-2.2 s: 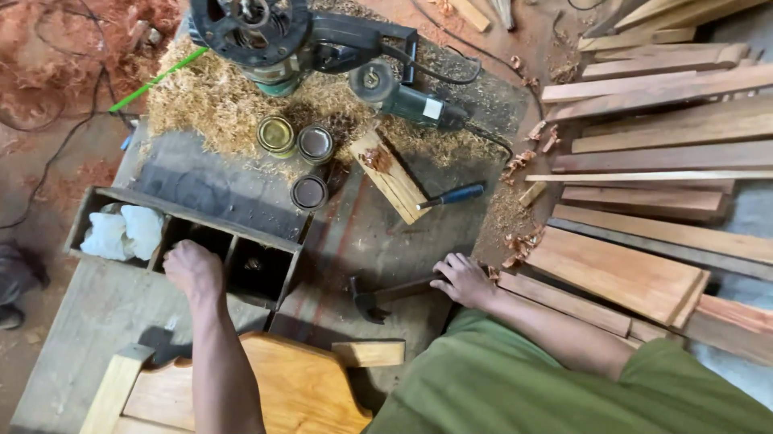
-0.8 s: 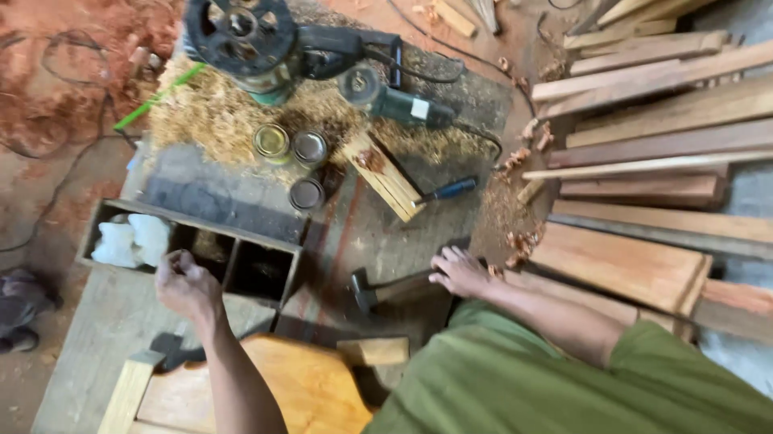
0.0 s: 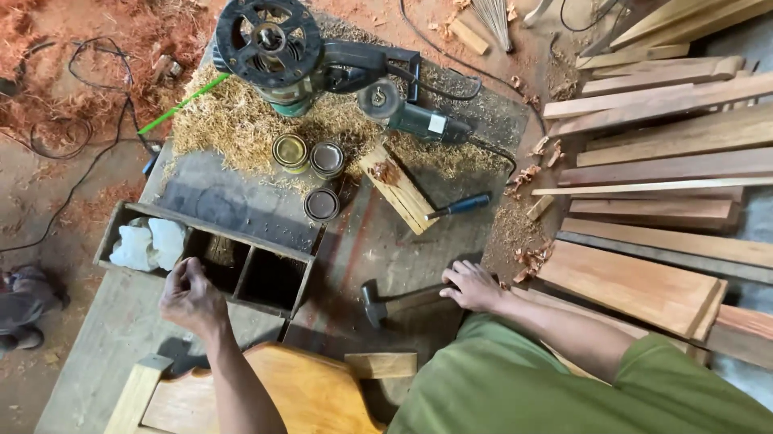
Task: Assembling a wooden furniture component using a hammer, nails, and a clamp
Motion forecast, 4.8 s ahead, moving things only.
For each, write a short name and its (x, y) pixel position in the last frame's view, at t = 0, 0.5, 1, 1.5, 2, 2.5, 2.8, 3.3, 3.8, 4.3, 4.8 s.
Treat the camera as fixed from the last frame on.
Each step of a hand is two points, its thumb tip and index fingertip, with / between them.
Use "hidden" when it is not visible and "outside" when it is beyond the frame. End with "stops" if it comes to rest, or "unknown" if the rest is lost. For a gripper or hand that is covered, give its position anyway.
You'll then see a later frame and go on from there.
left hand: (194, 260)/(191, 261) (195, 270)/(188, 266) (197, 265)/(189, 259) (191, 268)/(184, 264) (182, 270)/(183, 265) (188, 270)/(189, 265) (190, 271)/(190, 263) (183, 266)/(179, 265) (196, 254)/(200, 249) (208, 260)/(211, 255) (221, 250)/(223, 250)
right hand: (440, 293)/(446, 283) (437, 298)/(448, 283) (447, 309)/(447, 282) (448, 307)/(446, 280) (449, 308)/(447, 281) (449, 309)/(449, 282) (450, 308)/(448, 280) (447, 306)/(449, 276) (450, 304)/(455, 278) (452, 304)/(456, 277) (457, 301)/(456, 276)

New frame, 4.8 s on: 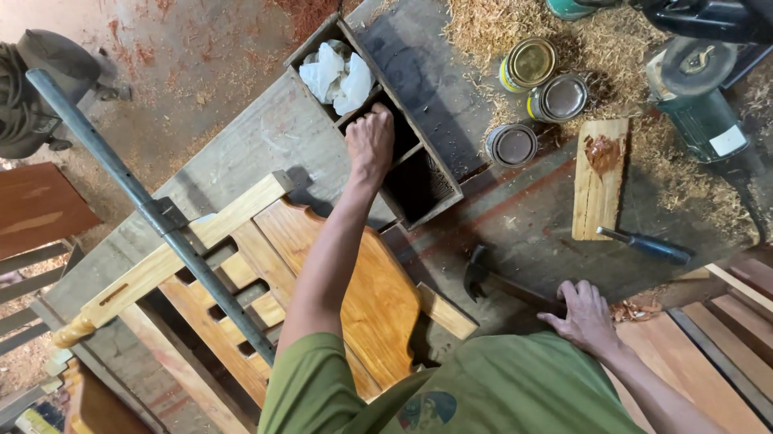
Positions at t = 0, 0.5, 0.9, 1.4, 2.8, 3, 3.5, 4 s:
claw hammer with wooden handle: (507, 286) (507, 286) (507, 286) (499, 316) (357, 263) (356, 261) (348, 260) (331, 247)
small metal nail: hidden hidden (379, 135) (360, 225) (244, 200) stops
left hand: (377, 123)/(377, 123) (385, 123)/(387, 126) (381, 135)/(383, 137) (361, 227)/(364, 229) (243, 201)/(247, 202) stops
right hand: (543, 319)/(562, 298) (538, 320)/(558, 298) (542, 323)/(556, 296) (520, 369)/(536, 352) (364, 318)/(373, 318) (365, 315)/(374, 317) (359, 315)/(371, 320) (347, 304)/(362, 305)

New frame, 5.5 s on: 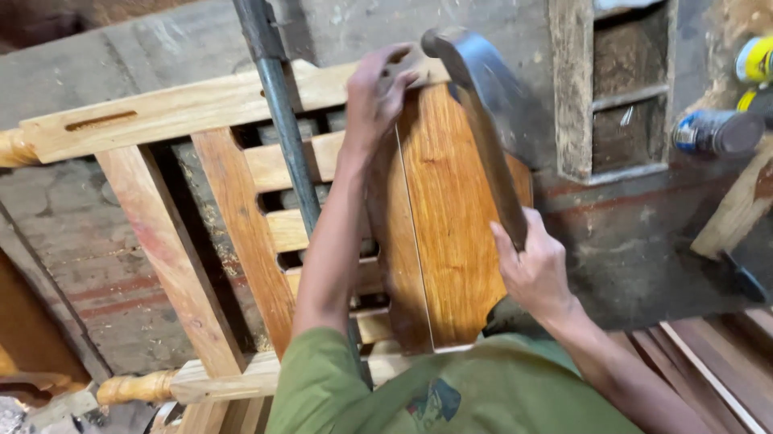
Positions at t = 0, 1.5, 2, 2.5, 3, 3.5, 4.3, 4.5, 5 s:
claw hammer with wooden handle: (486, 139) (515, 144) (507, 161) (492, 142) (470, 136) (472, 131) (637, 279) stops
left hand: (415, 74)/(408, 47) (315, 147)/(286, 152) (313, 147)/(284, 150) (314, 148)/(287, 153) (315, 147)/(285, 151) (315, 147)/(279, 149) (602, 106)/(596, 103) (610, 87)/(603, 91) (614, 70)/(614, 66)
right hand: (498, 231)/(510, 212) (495, 230)/(508, 230) (491, 227)/(510, 231) (492, 211)/(505, 214) (488, 202)/(505, 203) (490, 206)/(509, 200) (650, 318)/(682, 307) (655, 298)/(676, 287) (663, 288)/(675, 283)

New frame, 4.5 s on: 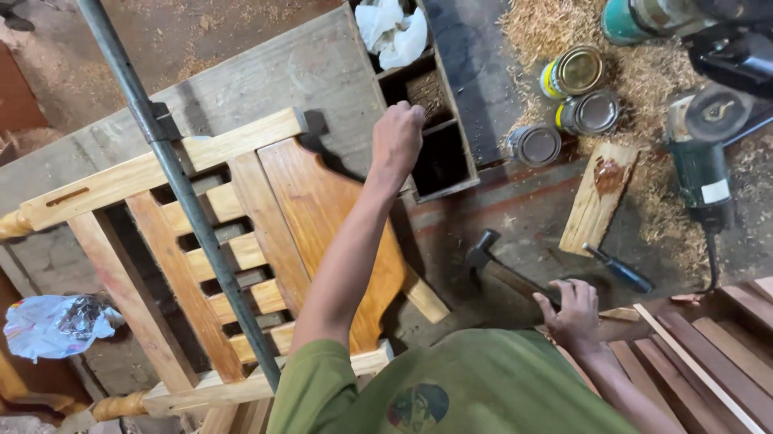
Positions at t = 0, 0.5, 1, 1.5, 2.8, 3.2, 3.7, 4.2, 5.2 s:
claw hammer with wooden handle: (510, 275) (510, 275) (510, 275) (508, 281) (471, 405) (476, 400) (467, 393) (454, 402) (449, 399)
small metal nail: hidden hidden (424, 127) (387, 235) (355, 382) (364, 369) stops
left hand: (419, 120)/(417, 123) (430, 105)/(431, 102) (419, 125)/(425, 122) (380, 234)/(382, 226) (356, 381)/(356, 379) (365, 367)/(366, 367) stops
right hand: (536, 296)/(554, 283) (537, 285)/(549, 280) (525, 306)/(546, 289) (528, 315)/(553, 298) (480, 424)/outside (487, 422)/outside (483, 418)/(494, 433) (470, 422)/outside (470, 424)/outside

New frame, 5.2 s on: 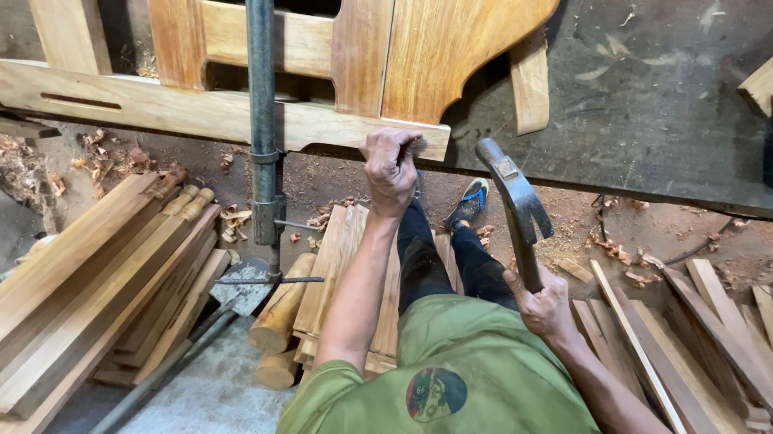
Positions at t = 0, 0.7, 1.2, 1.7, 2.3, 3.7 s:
claw hammer with wooden handle: (518, 219) (512, 219) (507, 213) (485, 205) (491, 208) (638, 142)
left hand: (416, 137)/(419, 136) (416, 137)/(420, 137) (420, 138)/(425, 136) (423, 137)/(424, 137) (423, 137)/(422, 139) (492, 141)/(489, 97)
right hand: (509, 269)/(518, 285) (504, 267)/(513, 278) (505, 265)/(517, 273) (501, 259)/(518, 258) (497, 268)/(511, 266) (657, 191)/(683, 184)

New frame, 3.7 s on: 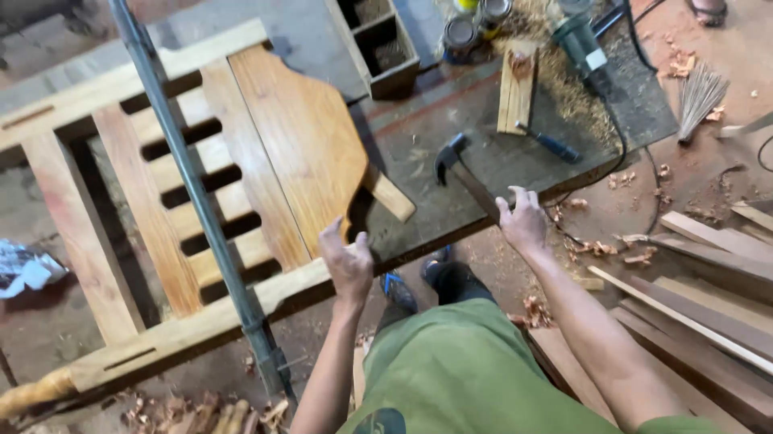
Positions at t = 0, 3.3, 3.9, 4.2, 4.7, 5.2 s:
claw hammer with wooden handle: (471, 183) (463, 177) (412, 228) (413, 236) (432, 236) (415, 245)
left hand: (362, 235)/(341, 217) (224, 256)/(223, 277) (253, 282)/(235, 299) (262, 301)/(242, 332) (288, 336)/(272, 345) (285, 333)/(273, 349)
right hand: (499, 202)/(510, 189) (473, 206)/(486, 198) (436, 277)/(440, 284) (447, 302)/(457, 302) (461, 301)/(465, 298) (452, 300)/(458, 293)

